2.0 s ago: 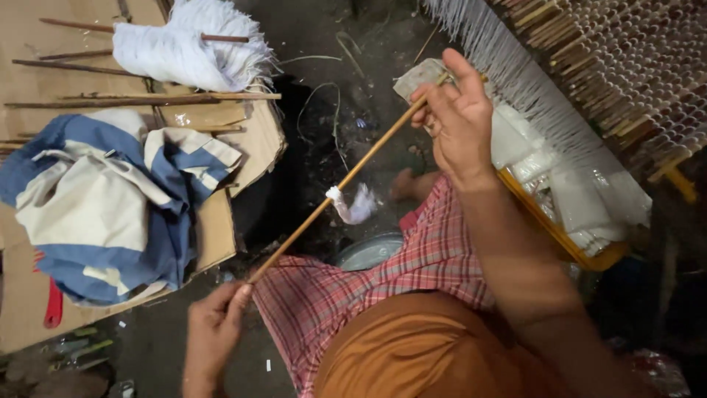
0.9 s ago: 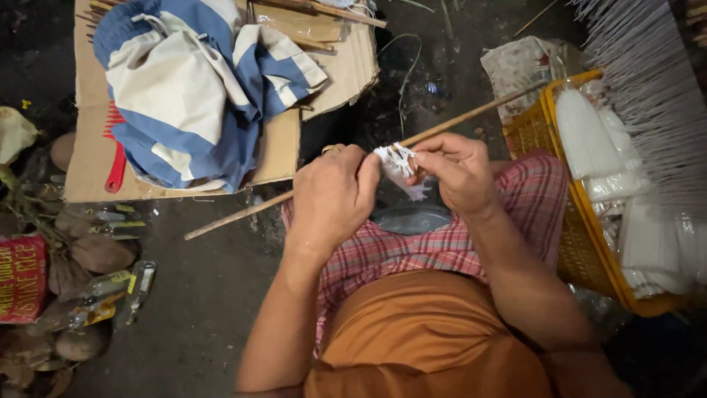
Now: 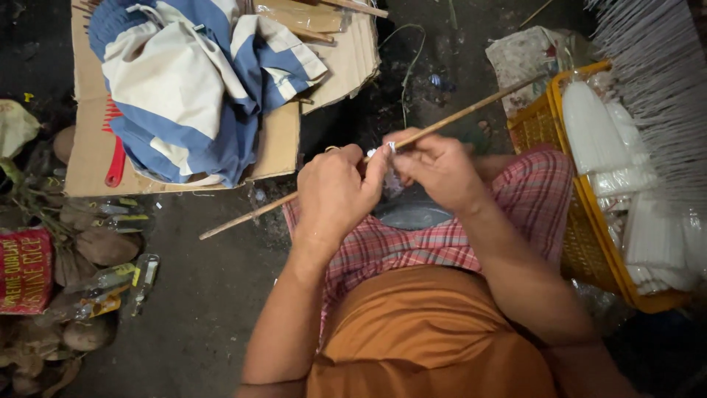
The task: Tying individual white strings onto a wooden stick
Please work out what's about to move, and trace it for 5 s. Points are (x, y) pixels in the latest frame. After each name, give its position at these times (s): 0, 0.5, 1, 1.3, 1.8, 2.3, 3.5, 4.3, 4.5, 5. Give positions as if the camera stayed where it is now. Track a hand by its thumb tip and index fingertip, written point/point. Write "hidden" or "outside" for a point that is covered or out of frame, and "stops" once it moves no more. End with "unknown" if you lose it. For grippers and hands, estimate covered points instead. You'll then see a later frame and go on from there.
long wooden stick: (373, 155) (366, 156) (362, 160) (365, 160) (363, 162) (359, 162) (360, 167) (328, 125) (332, 132) (366, 144)
bundle of white strings: (389, 164) (388, 162) (388, 165) (391, 164) (382, 165) (383, 168) (401, 176) (361, 154) (358, 143) (377, 166)
left hand: (387, 154)/(360, 176) (386, 152)/(353, 176) (385, 151)/(356, 176) (389, 156)/(355, 177) (381, 156)/(353, 177) (378, 155)/(352, 177) (382, 162)/(356, 177) (345, 115)/(321, 147) (349, 121)/(328, 149) (365, 149)/(338, 171)
right hand: (394, 158)/(388, 147) (406, 149)/(401, 144) (406, 149)/(403, 149) (419, 139)/(413, 142) (402, 145)/(403, 147) (410, 141)/(409, 141) (488, 127)/(481, 129) (450, 147)/(449, 156) (434, 155)/(431, 157) (402, 112)/(405, 127)

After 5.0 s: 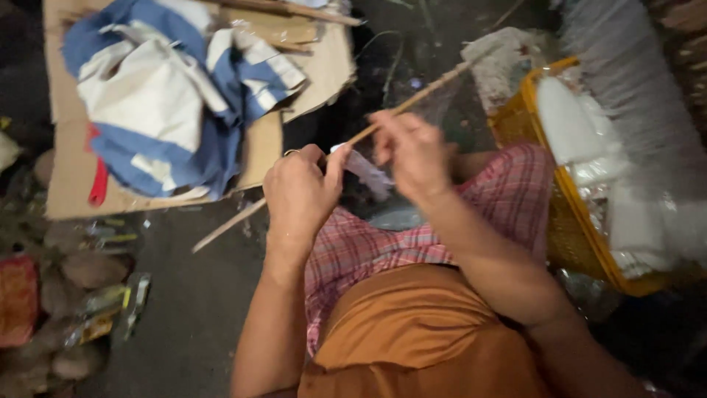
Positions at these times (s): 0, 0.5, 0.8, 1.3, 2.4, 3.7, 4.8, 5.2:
long wooden stick: (348, 145) (375, 134) (378, 135) (379, 135) (372, 142) (383, 141) (343, 134) (397, 116)
bundle of white strings: (360, 166) (354, 162) (358, 167) (358, 166) (356, 171) (370, 184) (324, 149) (334, 156)
left hand: (347, 150)/(322, 172) (344, 155)/(326, 181) (346, 159)/(329, 182) (346, 157)/(329, 182) (349, 158)/(328, 182) (362, 157)/(330, 181) (332, 144)/(327, 164) (338, 156)/(326, 178)
right hand: (382, 112)/(385, 126) (369, 149)/(369, 146) (372, 149)/(376, 153) (372, 151)/(371, 152) (379, 152)/(375, 154) (447, 132)/(442, 136) (399, 153)/(400, 154) (400, 109)/(397, 115)

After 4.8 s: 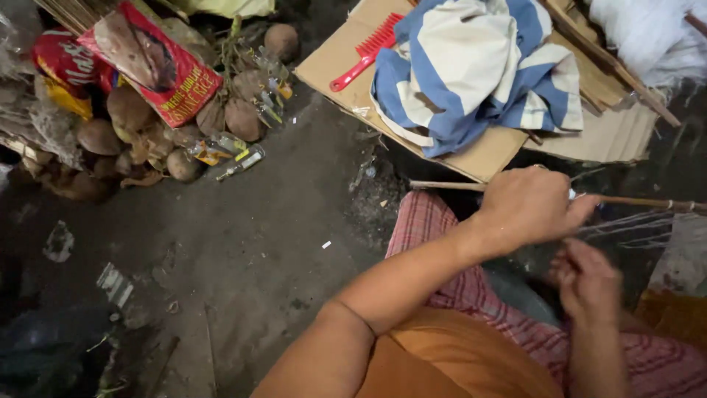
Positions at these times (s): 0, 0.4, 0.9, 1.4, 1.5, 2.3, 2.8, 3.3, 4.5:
long wooden stick: (608, 199) (657, 224) outside outside outside outside stops
bundle of white strings: (572, 196) (571, 207) (567, 223) (565, 231) (567, 230) (556, 232) (563, 235) stops
left hand: (596, 199)/(552, 206) (583, 211)/(537, 215) (579, 213)/(527, 214) (586, 219)/(530, 213) (589, 220)/(530, 214) (575, 216)/(529, 218) (579, 214)/(530, 219) (581, 220)/(529, 219) (580, 221)/(530, 219)
right hand: (574, 245)/(572, 247) (650, 219)/(639, 221) (578, 226)/(580, 220) (576, 233)/(581, 225) (580, 235)/(585, 227) (560, 229)/(566, 226) (567, 229)/(574, 225) (582, 233)/(574, 229) (578, 235)/(575, 232)

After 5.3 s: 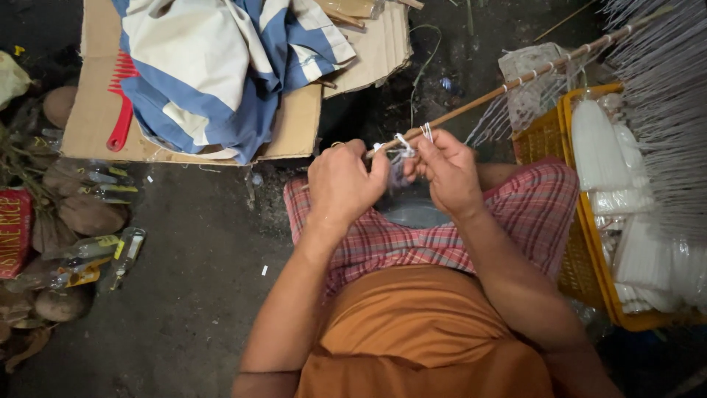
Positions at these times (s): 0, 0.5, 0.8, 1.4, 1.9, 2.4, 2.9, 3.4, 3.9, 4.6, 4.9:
long wooden stick: (486, 98) (492, 94) (497, 98) (488, 103) (472, 106) (477, 108) (502, 108) (494, 90) (487, 42) (477, 69) (481, 83)
bundle of white strings: (394, 159) (395, 159) (400, 159) (399, 162) (393, 157) (398, 170) (409, 166) (406, 166) (371, 145) (370, 154) (380, 159)
left hand: (388, 150)/(363, 168) (391, 145)/(360, 164) (397, 148)/(364, 168) (396, 149)/(362, 168) (387, 151)/(358, 166) (389, 150)/(358, 166) (400, 151)/(367, 168) (382, 140)/(352, 160) (366, 107)/(332, 136) (367, 126)/(340, 146) (378, 134)/(356, 135)
right hand: (420, 139)/(414, 143) (413, 144)/(408, 143) (409, 151)/(411, 144) (417, 143)/(412, 148) (435, 135)/(430, 135) (455, 122)/(448, 126) (480, 141)/(475, 149) (478, 147)/(471, 157) (448, 149)/(444, 156) (439, 173)/(443, 174) (407, 159)/(405, 162)

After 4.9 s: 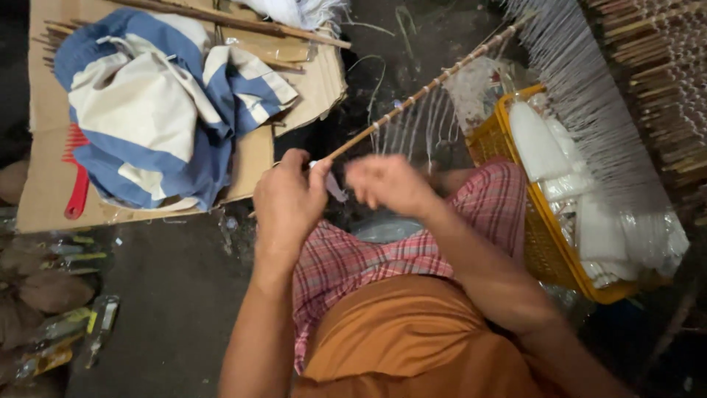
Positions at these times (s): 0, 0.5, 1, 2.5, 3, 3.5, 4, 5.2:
long wooden stick: (407, 103) (418, 97) (423, 102) (417, 106) (417, 107) (419, 106) (411, 112) (426, 120)
bundle of white strings: (333, 182) (339, 174) (337, 176) (342, 188) (333, 181) (336, 187) (327, 186) (334, 204)
left hand: (325, 161)/(307, 164) (326, 165)/(308, 188) (323, 171)/(311, 191) (338, 170)/(311, 194) (334, 170)/(312, 194) (323, 175)/(317, 194) (322, 175)/(309, 196) (339, 176)/(312, 195)
right hand: (360, 179)/(359, 181) (355, 147)/(350, 137) (359, 158)/(353, 156) (353, 167)/(351, 168) (350, 176)/(354, 174) (344, 173)/(349, 177) (372, 155)/(367, 157) (406, 156)/(403, 159)

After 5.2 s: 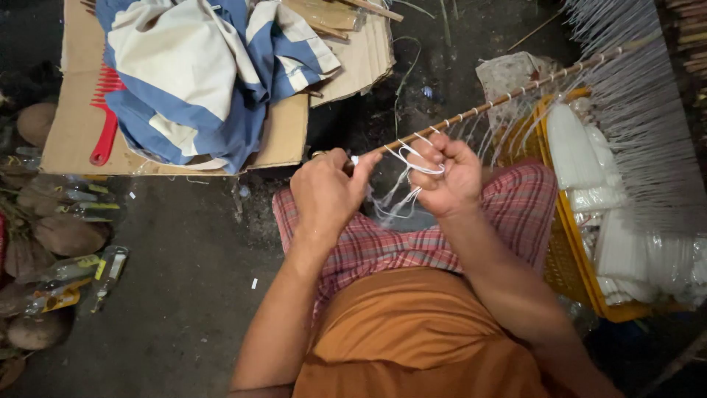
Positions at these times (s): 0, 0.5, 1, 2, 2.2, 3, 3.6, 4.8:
long wooden stick: (479, 109) (447, 55) (464, 58) (479, 74) (479, 75) (481, 81) (476, 82) (473, 87)
bundle of white strings: (367, 186) (349, 157) (363, 147) (373, 165) (383, 166) (384, 167) (382, 167) (376, 167)
left hand: (378, 157)/(345, 174) (358, 112)/(327, 139) (359, 127)/(344, 109) (361, 154)/(374, 132) (361, 155)/(376, 140) (362, 157)/(376, 144) (363, 167)/(383, 145) (345, 165)/(363, 146)
right hand: (447, 145)/(442, 148) (425, 170)/(425, 176) (392, 187)/(393, 190) (382, 156)/(382, 153) (394, 152)/(389, 149) (400, 145)/(397, 146) (396, 152)/(392, 154) (413, 141)/(411, 138)

